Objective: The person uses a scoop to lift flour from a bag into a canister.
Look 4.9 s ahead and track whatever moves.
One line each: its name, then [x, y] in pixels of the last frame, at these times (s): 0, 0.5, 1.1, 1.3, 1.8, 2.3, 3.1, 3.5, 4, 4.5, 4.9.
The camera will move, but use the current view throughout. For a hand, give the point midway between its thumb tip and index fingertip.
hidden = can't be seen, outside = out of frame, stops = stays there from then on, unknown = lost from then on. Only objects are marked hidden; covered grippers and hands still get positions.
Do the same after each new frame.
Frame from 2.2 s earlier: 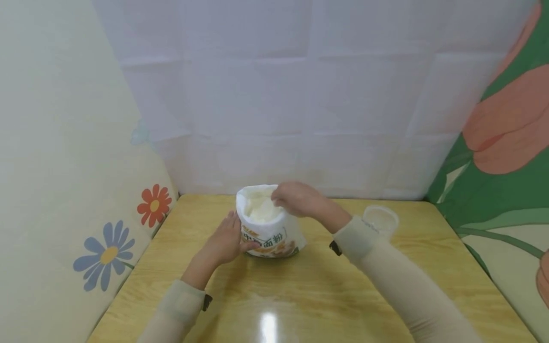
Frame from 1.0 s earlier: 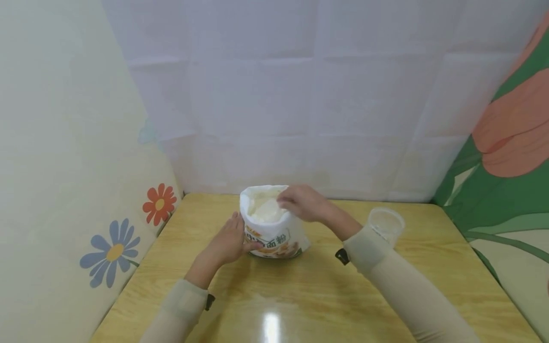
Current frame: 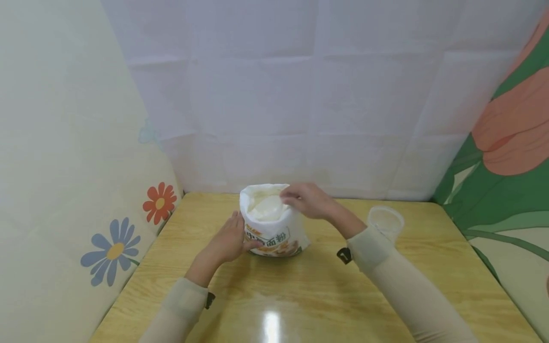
translucent plastic scoop: [272, 204] [277, 198] [286, 192] [291, 189] [310, 184] [328, 183] [356, 187] [371, 189] [389, 194] [409, 202] [414, 207]
right hand: [283, 200] [293, 192] [304, 187] [310, 185] [331, 179] [351, 179] [381, 184] [398, 186] [416, 193] [439, 203] [445, 207]

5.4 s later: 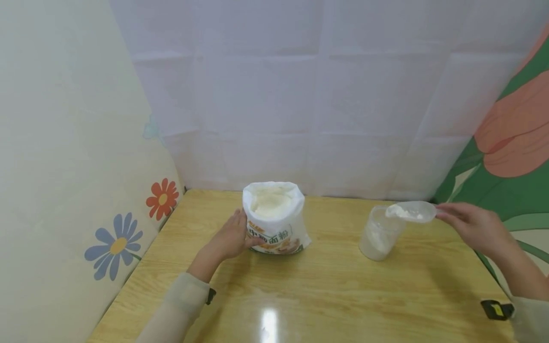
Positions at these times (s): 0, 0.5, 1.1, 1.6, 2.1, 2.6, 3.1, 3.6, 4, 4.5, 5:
translucent plastic scoop: [414, 212] [407, 218] [396, 217] [392, 217] [402, 216] [411, 211] [401, 206] [383, 197] [360, 189] [338, 187] [335, 186]
right hand: [441, 211] [429, 217] [422, 219] [420, 225] [425, 217] [440, 218] [429, 214] [410, 203] [387, 191] [363, 188] [360, 187]

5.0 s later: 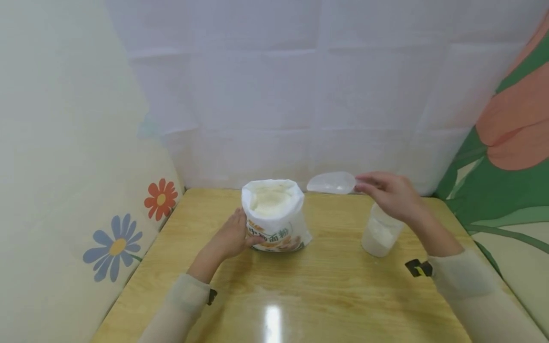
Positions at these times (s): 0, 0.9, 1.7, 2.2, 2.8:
translucent plastic scoop: [335, 183] [367, 187] [392, 188] [416, 201] [416, 223]
right hand: [361, 184] [394, 190] [419, 197] [438, 215] [438, 234]

